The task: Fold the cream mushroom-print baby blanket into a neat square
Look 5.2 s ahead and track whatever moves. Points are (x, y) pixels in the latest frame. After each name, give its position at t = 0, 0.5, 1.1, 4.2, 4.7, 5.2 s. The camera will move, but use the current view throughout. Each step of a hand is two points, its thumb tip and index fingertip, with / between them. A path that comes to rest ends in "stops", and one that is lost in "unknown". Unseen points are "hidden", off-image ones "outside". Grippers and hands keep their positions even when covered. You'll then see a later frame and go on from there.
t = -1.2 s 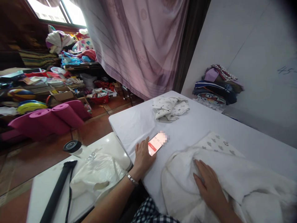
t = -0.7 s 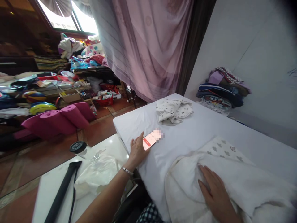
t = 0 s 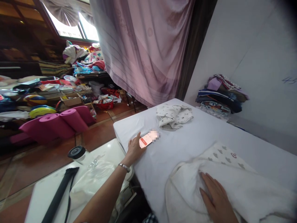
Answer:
cream mushroom-print baby blanket: (228, 188) (245, 207) outside outside outside outside
left hand: (144, 147)/(140, 133) (172, 173)/(172, 153) (191, 175)/(194, 173) (193, 143)/(191, 143) unknown
right hand: (202, 192)/(202, 175) (201, 188)/(198, 173) outside unknown

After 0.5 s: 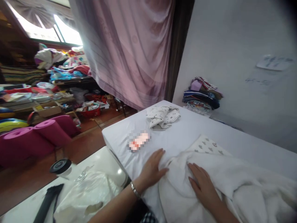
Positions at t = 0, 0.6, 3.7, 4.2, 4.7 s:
cream mushroom-print baby blanket: (218, 181) outside outside outside (292, 185)
left hand: (165, 169)/(163, 151) (181, 169)/(184, 166) (179, 138)/(178, 139) unknown
right hand: (191, 180)/(188, 166) outside unknown

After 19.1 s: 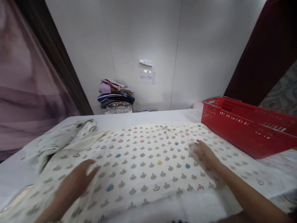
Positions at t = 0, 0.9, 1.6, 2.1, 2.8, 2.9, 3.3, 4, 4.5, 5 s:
cream mushroom-print baby blanket: (144, 166) (152, 158) (156, 152) (154, 152) (154, 152) (154, 152) (153, 150) (154, 150) (153, 147) (146, 158)
right hand: (197, 150)/(195, 144) (184, 125)/(182, 125) (183, 121)/(183, 122) (180, 121)/(180, 122) (170, 123)/(170, 123) (170, 121)/(170, 122) (171, 122)/(171, 123) (170, 122)/(171, 122) (174, 119)/(174, 121) (181, 159)/(179, 161)

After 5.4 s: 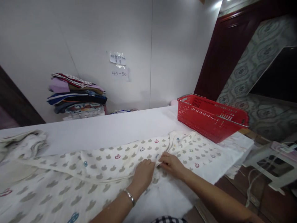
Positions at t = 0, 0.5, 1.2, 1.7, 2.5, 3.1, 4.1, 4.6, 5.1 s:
left hand: (152, 169)/(154, 168) (151, 177)/(155, 176) (152, 176)/(155, 174) (152, 176)/(155, 175) (150, 170)/(153, 168) (146, 163)/(149, 159) (144, 182)/(154, 178) (146, 184)/(155, 180) (147, 184)/(155, 181)
right hand: (161, 165)/(158, 165) (183, 138)/(179, 135) (174, 132)/(173, 132) (180, 130)/(178, 128) (206, 138)/(204, 137) (207, 134)/(210, 134) (217, 146)/(215, 146) (214, 162)/(214, 159) (203, 174)/(199, 170)

